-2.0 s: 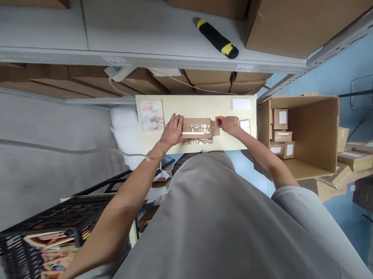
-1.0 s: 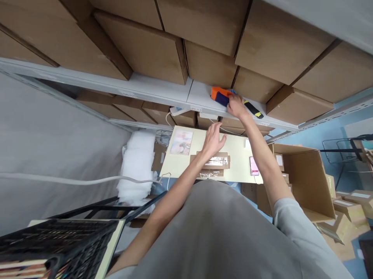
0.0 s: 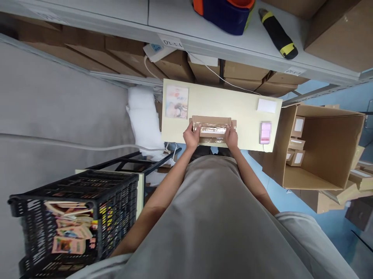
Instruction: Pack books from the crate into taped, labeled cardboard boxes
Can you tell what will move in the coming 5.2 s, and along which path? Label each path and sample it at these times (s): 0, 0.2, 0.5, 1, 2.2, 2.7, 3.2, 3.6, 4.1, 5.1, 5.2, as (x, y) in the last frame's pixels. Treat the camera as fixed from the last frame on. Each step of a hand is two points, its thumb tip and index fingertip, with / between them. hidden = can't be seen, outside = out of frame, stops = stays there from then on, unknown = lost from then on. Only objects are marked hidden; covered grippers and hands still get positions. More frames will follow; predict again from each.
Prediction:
small cardboard box: (213, 129) (212, 129) (212, 130) (217, 111) (217, 119) (214, 119) (213, 124) (213, 123) (220, 122) (215, 122) (215, 121)
plastic-wrapped pastel book: (177, 102) (177, 102) (177, 102) (177, 102) (177, 102) (177, 102) (177, 102) (177, 102) (175, 101) (172, 86) (173, 89)
right hand: (226, 124)/(229, 121) (230, 125)/(231, 121) (230, 126)/(229, 128) (229, 130)/(234, 130) (234, 127)/(238, 122) (229, 114)/(225, 110) (229, 116)/(228, 115) (233, 114)/(229, 115) (193, 116)/(193, 114) (187, 112)/(187, 103) (187, 107)/(182, 91)

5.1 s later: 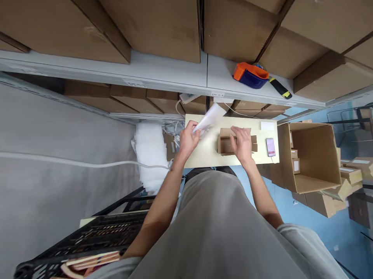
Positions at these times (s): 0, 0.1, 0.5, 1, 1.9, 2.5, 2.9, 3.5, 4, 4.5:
plastic-wrapped pastel book: (209, 119) (221, 122) (245, 138) (242, 141) (238, 142) (238, 142) (238, 142) (238, 142) (238, 142) hidden
left hand: (199, 130)/(199, 127) (207, 132)/(209, 128) (233, 141)/(237, 138) (231, 142)/(234, 140) (223, 146)/(221, 137) (213, 142)/(213, 143) (220, 148)/(218, 145) (217, 143)/(213, 126) (218, 143)/(211, 125) (214, 141)/(215, 140)
right hand: (231, 135)/(227, 129) (235, 131)/(229, 122) (250, 136)/(242, 135) (243, 141)/(238, 139) (252, 141)/(250, 137) (250, 141)/(249, 143) (240, 147)/(239, 144) (239, 143)/(244, 130) (240, 138)/(247, 128) (242, 141)/(239, 142)

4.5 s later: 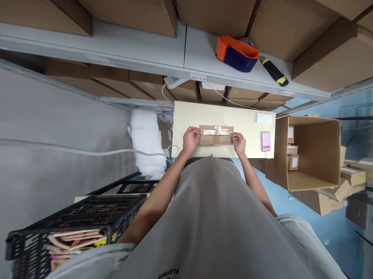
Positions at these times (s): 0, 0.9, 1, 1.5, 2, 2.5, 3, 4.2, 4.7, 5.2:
small cardboard box: (216, 135) (216, 135) (207, 135) stops
orange and blue tape dispenser: (238, 53) (238, 53) (238, 53) (237, 50) (203, 120) (198, 129) (200, 137) (191, 151) (218, 151) (224, 134)
left hand: (201, 132)/(202, 131) (201, 129)/(203, 128) (203, 117)/(207, 116) (219, 88)/(230, 82) (197, 137)/(196, 135) (175, 145)/(167, 126) (165, 150)/(171, 144) (152, 165)/(159, 162) (201, 143)/(202, 145) (190, 131)/(189, 133)
right hand: (232, 134)/(229, 135) (232, 130)/(229, 130) (234, 117)/(231, 116) (239, 66)/(242, 54) (195, 136)/(201, 126) (194, 144)/(197, 135) (210, 143)/(204, 137) (208, 154)/(198, 149) (222, 158)/(225, 154) (224, 139)/(229, 138)

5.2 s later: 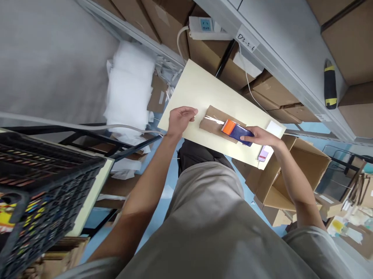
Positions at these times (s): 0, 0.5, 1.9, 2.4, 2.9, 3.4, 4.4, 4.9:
small cardboard box: (219, 124) (219, 124) (232, 132) (231, 131) (234, 135) (234, 135) (228, 128) (227, 128)
orange and blue tape dispenser: (238, 133) (232, 129) (266, 151) (251, 142) (294, 102) (306, 46) (310, 52) (310, 52)
left hand: (197, 111)/(195, 112) (204, 112)/(201, 114) (224, 111)/(221, 114) (223, 111)/(221, 114) (279, 109)/(279, 96) (292, 107)/(297, 95) (220, 121)/(214, 117) (213, 120)/(212, 115)
right hand: (238, 139)/(239, 139) (232, 137)/(235, 136) (263, 157)/(265, 157) (246, 148)/(248, 147) (288, 112)/(291, 109) (304, 64)/(308, 54) (244, 131)/(244, 127) (244, 135)/(241, 133)

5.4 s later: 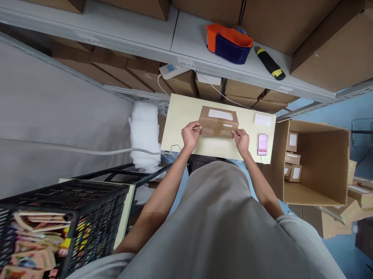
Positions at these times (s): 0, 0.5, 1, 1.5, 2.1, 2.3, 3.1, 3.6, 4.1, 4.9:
small cardboard box: (218, 122) (217, 130) (208, 123) (204, 120) stops
orange and blue tape dispenser: (230, 43) (230, 43) (230, 43) (229, 39) (184, 111) (194, 123) (244, 150) (247, 154) (247, 156) (243, 155)
left hand: (201, 128)/(201, 122) (200, 140)/(199, 133) (202, 113)/(190, 97) (204, 108)/(202, 92) (181, 126)/(181, 122) (190, 137)/(191, 135) (237, 162)/(234, 155) (235, 169)/(239, 165) (240, 169)/(236, 159) (230, 164)/(228, 163)
right hand: (233, 130)/(232, 132) (229, 143)/(227, 144) (229, 96)/(235, 77) (228, 52)/(235, 38) (179, 122)/(191, 121) (185, 133)/(193, 133) (244, 157)/(242, 152) (248, 159)/(245, 155) (248, 162)/(246, 159) (246, 161)/(243, 155)

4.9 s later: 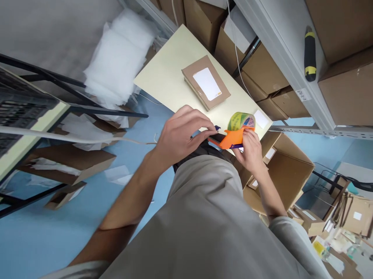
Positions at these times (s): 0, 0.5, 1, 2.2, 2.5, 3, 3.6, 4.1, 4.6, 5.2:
small cardboard box: (206, 84) (206, 84) (206, 84) (210, 77) (212, 81) (213, 82) (213, 90) (209, 96) (209, 97) (206, 100)
orange and blue tape dispenser: (234, 133) (227, 139) (228, 126) (219, 125) (211, 125) (239, 128) (228, 115) (206, 120) (223, 134) (230, 119)
left hand: (218, 132)/(213, 133) (189, 116)/(186, 120) (195, 99)/(192, 103) (214, 97)/(201, 83) (208, 99)/(204, 86) (212, 98)/(207, 87) (202, 101)/(204, 89) (211, 97)/(207, 83) stops
right hand: (229, 145)/(229, 137) (225, 144)/(229, 145) (224, 131)/(226, 129) (216, 129)/(218, 129) (208, 130)/(212, 129) (235, 133)/(238, 132) (226, 120)/(227, 119) (205, 125)/(203, 122) (222, 141)/(223, 137) (229, 125)/(229, 122)

